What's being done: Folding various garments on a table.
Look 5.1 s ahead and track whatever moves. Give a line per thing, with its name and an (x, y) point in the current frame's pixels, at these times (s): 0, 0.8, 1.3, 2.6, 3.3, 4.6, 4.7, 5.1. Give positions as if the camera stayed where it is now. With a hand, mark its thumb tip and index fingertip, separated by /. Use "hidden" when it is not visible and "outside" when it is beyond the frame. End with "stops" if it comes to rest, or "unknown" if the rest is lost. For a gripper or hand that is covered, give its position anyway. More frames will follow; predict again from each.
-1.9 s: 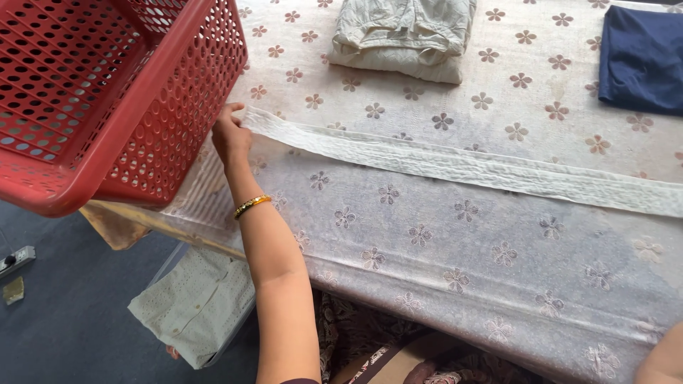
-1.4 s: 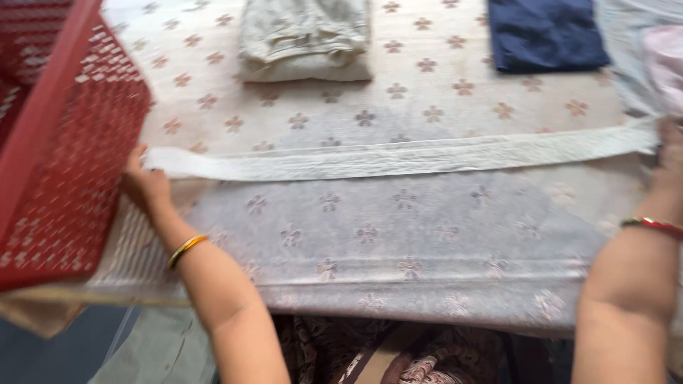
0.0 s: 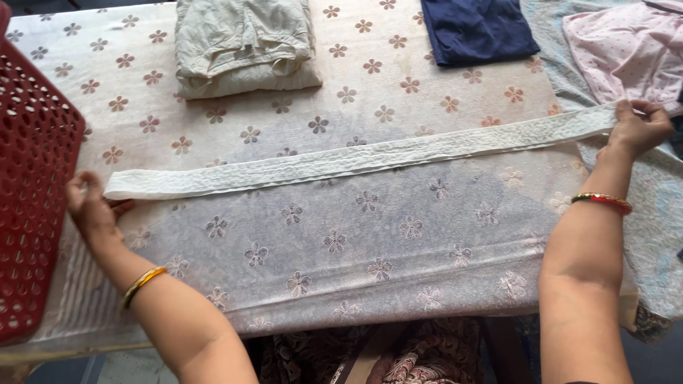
white fabric strip: (368, 158) (372, 157) (264, 177) (249, 180) (256, 179) (387, 153) stops
left hand: (96, 176)/(86, 172) (173, 127)/(172, 123) (316, 151)/(311, 129) (133, 187)/(114, 174) (134, 185)/(104, 172) (339, 173)/(346, 144) (360, 190)/(360, 152) (363, 199)/(361, 160)
right hand: (619, 99)/(633, 102) (591, 80)/(604, 68) (381, 148)/(379, 119) (367, 198)/(351, 147) (359, 199)/(346, 169) (385, 164)/(387, 124) (369, 190)/(365, 145) (458, 137)/(462, 108)

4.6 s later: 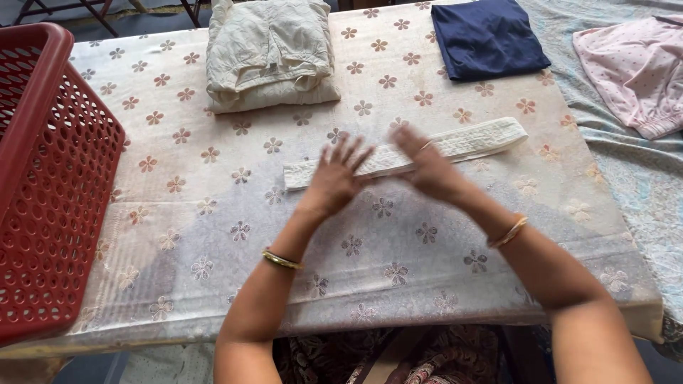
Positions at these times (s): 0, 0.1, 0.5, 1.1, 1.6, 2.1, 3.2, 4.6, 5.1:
white fabric strip: (400, 156) (405, 154) (404, 157) (402, 157) (366, 160) (355, 160) (345, 161) (350, 165) (351, 165)
left hand: (355, 175)/(361, 147) (374, 191)/(375, 155) (377, 199)/(376, 163) (372, 189)/(371, 158) (352, 157)/(347, 153) (309, 155)/(315, 143) (298, 155)/(295, 150) (309, 166)/(299, 162) (310, 163)/(302, 159)
right hand: (398, 166)/(400, 128) (383, 191)/(380, 149) (469, 142)/(473, 115) (486, 115)/(494, 95) (410, 152)/(406, 119) (401, 158)/(398, 136) (390, 177)/(381, 125) (392, 158)/(392, 148) (402, 179)/(384, 128)

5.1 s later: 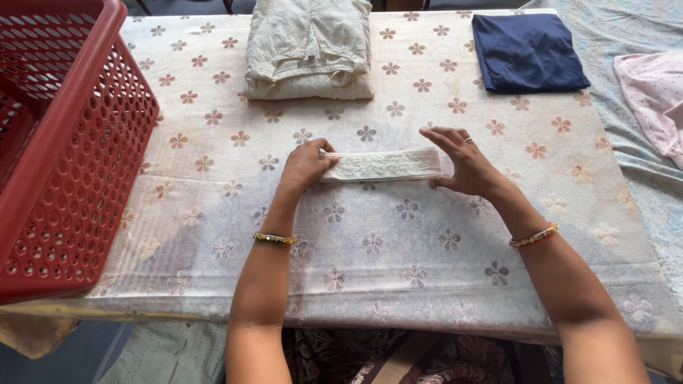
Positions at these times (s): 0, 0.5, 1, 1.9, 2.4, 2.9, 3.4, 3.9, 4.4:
white fabric strip: (381, 165) (381, 168) (381, 168) (382, 171) (385, 169) (387, 168) (391, 172) (391, 166) (463, 105)
left hand: (340, 159)/(332, 155) (338, 159)/(331, 155) (339, 158)/(332, 154) (336, 157)/(331, 154) (341, 157)/(336, 155) (385, 179)/(385, 149) (355, 167)/(353, 146) (347, 167)/(336, 165) (400, 115)/(411, 111)
right hand: (431, 185)/(421, 132) (427, 164)/(423, 133) (421, 167)/(425, 161) (426, 158)/(422, 152) (429, 169)/(431, 156) (394, 199)/(392, 156) (429, 175)/(429, 154) (438, 168)/(440, 163) (522, 93)/(518, 90)

